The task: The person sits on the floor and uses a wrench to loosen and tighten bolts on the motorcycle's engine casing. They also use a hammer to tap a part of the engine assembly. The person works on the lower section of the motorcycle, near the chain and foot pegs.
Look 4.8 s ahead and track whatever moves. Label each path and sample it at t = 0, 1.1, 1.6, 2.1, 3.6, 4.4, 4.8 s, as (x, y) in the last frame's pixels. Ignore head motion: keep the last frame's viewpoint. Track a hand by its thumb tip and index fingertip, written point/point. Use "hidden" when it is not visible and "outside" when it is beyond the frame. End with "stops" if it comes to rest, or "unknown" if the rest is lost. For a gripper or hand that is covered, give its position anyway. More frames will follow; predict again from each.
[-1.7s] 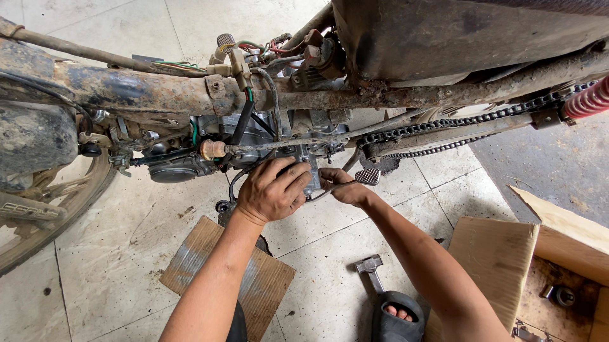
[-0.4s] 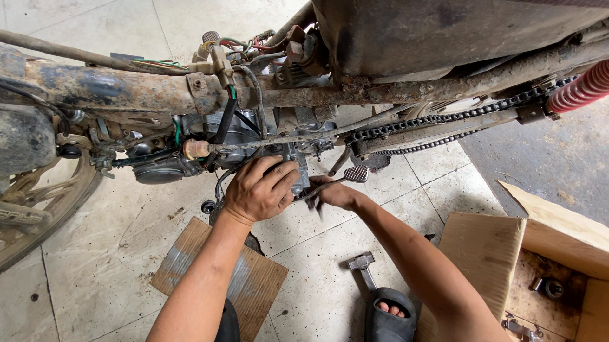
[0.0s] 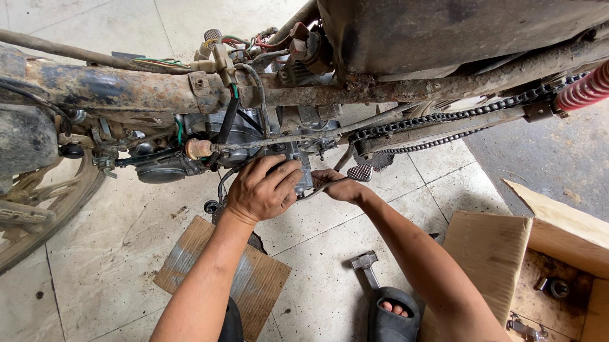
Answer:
small silver wrench: (322, 207) (322, 206) (318, 193) (322, 211) (319, 202) (321, 210) hidden
right hand: (306, 180)/(307, 187) (306, 175)/(310, 194) (301, 179)/(304, 192) (304, 183)/(310, 195) (305, 191)/(306, 204) (307, 189)/(308, 198) (303, 179)/(300, 182)

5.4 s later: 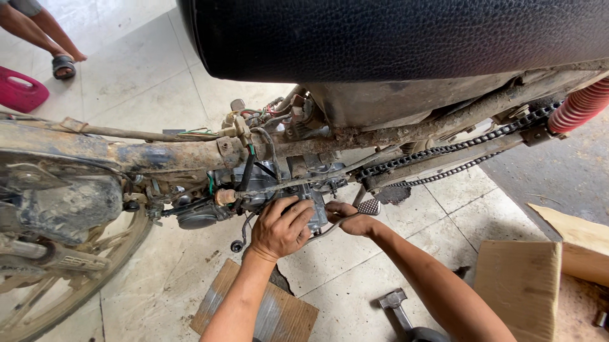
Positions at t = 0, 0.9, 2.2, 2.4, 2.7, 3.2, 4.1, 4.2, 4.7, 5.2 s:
small silver wrench: hidden (334, 236) (345, 227) hidden hidden hidden (374, 252) (386, 254) stops
metal-handled hammer: (401, 315) (401, 315) (401, 315) (401, 315) (401, 315) (401, 315) (401, 315) (401, 315) (403, 310) (372, 261)
left hand: (302, 220)/(313, 209) (306, 220)/(312, 210) (306, 222)/(314, 208) (307, 222)/(315, 209) (308, 224)/(318, 211) (302, 219)/(316, 209) (300, 218)/(314, 209) (300, 216)/(313, 207) (306, 224)/(314, 211) (287, 256)/(261, 248)
right hand: (325, 214)/(320, 218) (325, 224)/(319, 228) (341, 228)/(339, 221) (339, 228)/(326, 216) (332, 225)/(324, 214) (320, 223)/(319, 217) (377, 266)/(376, 252) (395, 288)/(402, 284) (399, 320)/(412, 315) (347, 253)/(358, 251)

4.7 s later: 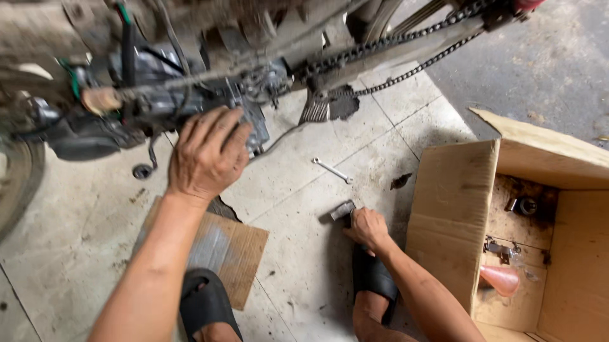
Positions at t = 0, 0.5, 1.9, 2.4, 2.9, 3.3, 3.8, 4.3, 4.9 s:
metal-handled hammer: (350, 221) (319, 178) (305, 194) (317, 189) (311, 205) (305, 199) stops
left hand: (240, 139)/(247, 122) (223, 182)/(189, 177) (197, 169)/(189, 180) (191, 175)/(185, 181) (176, 176)/(185, 177) (180, 180)/(160, 169) (184, 176)/(158, 167) (237, 170)/(226, 170) (271, 134)/(258, 123)
right hand: (346, 230)/(358, 224) (294, 173)/(306, 170) (282, 198)/(290, 192) (294, 173)/(301, 173) (300, 205)/(288, 196) (260, 146)/(256, 139) (265, 151)/(256, 137) (259, 149)/(255, 141) (261, 145)/(256, 137)

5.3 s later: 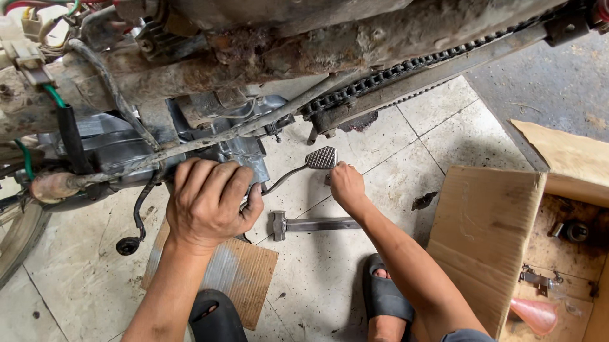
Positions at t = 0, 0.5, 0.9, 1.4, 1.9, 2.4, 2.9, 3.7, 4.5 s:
small silver wrench: (329, 181) (335, 183) (277, 181) (287, 187) (297, 193) (299, 193) (307, 191) (287, 162) (286, 165)
left hand: (260, 187)/(248, 173) (259, 187)/(247, 172) (259, 186)/(249, 173) (251, 182)/(246, 175) stops
right hand: (338, 180)/(339, 179) (324, 184)/(321, 182) (266, 166)/(269, 178) (268, 169)/(272, 176) (271, 164)/(279, 176) (274, 166)/(282, 176) (279, 167)/(280, 171) (273, 168)/(277, 170) (281, 169)/(287, 174)

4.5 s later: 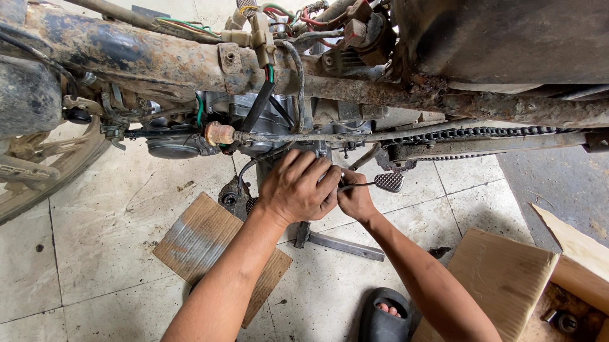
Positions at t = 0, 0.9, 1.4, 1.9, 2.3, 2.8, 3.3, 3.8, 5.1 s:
small silver wrench: (343, 181) (341, 181) (337, 186) (339, 184) (341, 185) (340, 186) (336, 183) (334, 186) (322, 194)
left hand: (335, 180)/(331, 177) (336, 179)/(331, 175) (334, 178)/(330, 175) (332, 178)/(330, 176) (333, 179)/(330, 177) (334, 179)/(330, 178) (333, 179)/(330, 175) (335, 180)/(330, 176) (337, 257)/(329, 256)
right hand: (330, 183)/(334, 189) (326, 182)/(328, 180) (328, 180)/(325, 179) (325, 179)/(326, 173) (326, 182)/(326, 175) (329, 184)/(326, 179) (327, 184)/(324, 177) (322, 182)/(323, 177) (320, 182)/(312, 182)

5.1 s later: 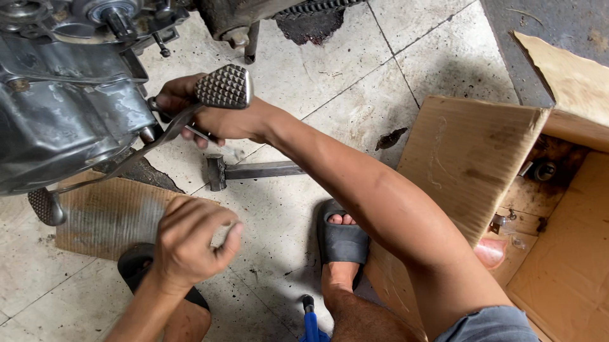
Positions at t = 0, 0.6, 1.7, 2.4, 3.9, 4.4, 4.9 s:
small silver wrench: (188, 127) (197, 118) (159, 101) (159, 98) (152, 109) (182, 138) hidden
left hand: (233, 216)/(227, 214) (133, 155)/(134, 140) (132, 147)/(135, 131) (135, 147)/(137, 130) (17, 173)/(23, 153) (75, 149)/(76, 119) (138, 146)/(182, 115)
right hand: (174, 110)/(161, 114) (152, 93)/(160, 108) (146, 97)/(165, 107) (151, 94)/(149, 101) (176, 124)/(153, 120) (179, 140)/(146, 123) (165, 108)/(147, 96)

